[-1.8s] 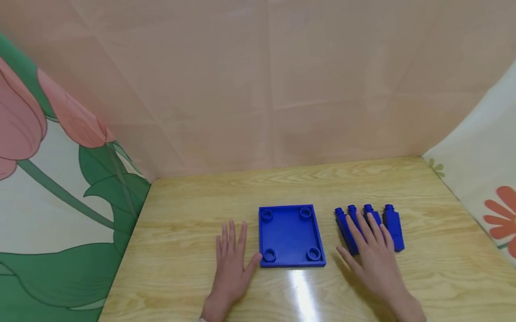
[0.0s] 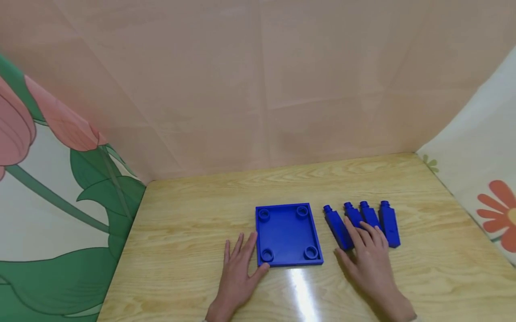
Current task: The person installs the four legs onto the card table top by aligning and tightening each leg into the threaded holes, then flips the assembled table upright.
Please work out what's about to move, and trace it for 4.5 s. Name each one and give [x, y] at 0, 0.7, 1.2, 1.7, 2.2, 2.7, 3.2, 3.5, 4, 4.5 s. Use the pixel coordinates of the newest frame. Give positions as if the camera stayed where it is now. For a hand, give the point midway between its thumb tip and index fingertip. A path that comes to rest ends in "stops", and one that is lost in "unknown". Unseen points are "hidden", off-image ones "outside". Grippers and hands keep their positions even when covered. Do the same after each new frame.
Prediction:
blue table leg: [338, 228] [340, 226] [346, 229] [346, 227] [324, 209] [284, 200] [266, 199] [264, 200] [263, 202] [262, 204]
right hand: [349, 235] [357, 232] [370, 228] [367, 225] [337, 201] [293, 193] [275, 191] [272, 192] stops

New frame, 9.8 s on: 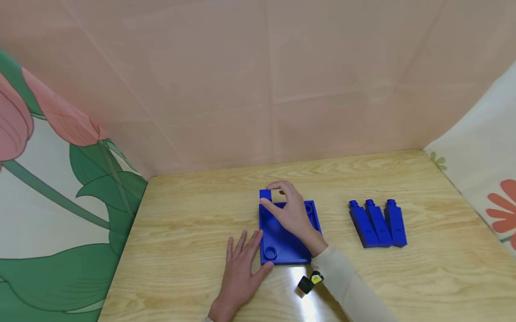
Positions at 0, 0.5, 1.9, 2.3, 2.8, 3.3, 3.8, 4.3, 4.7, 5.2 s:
blue table leg: [362, 224] [362, 224] [362, 224] [362, 224] [361, 224] [353, 226] [350, 226] [351, 226] [350, 224] [355, 223]
right hand: [273, 195] [273, 197] [365, 225] [380, 225] [379, 227] [365, 231] [362, 231] [362, 233] [365, 233] [379, 224]

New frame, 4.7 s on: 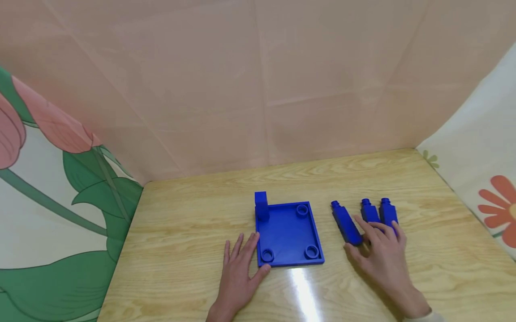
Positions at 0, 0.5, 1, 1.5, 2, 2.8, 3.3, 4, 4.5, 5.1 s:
blue table leg: [346, 224] [350, 223] [355, 220] [328, 201] [307, 198] [305, 199] stops
right hand: [361, 232] [374, 223] [370, 216] [339, 192] [317, 185] [312, 188] [316, 188] [314, 193] [316, 189] [314, 194]

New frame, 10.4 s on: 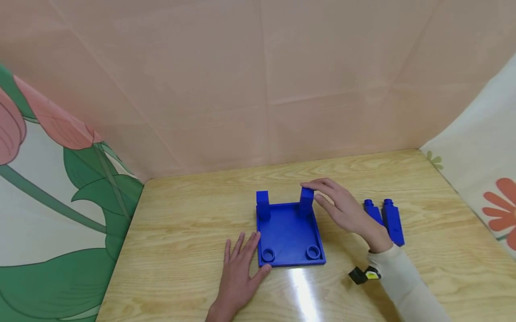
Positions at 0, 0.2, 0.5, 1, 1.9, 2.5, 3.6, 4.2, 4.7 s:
blue table leg: [374, 216] [374, 216] [374, 216] [374, 216] [374, 216] [374, 216] [374, 223] [370, 224] [366, 225]
right hand: [318, 190] [318, 191] [320, 192] [320, 186] [319, 192] [328, 192] [385, 227] [382, 229] [377, 230]

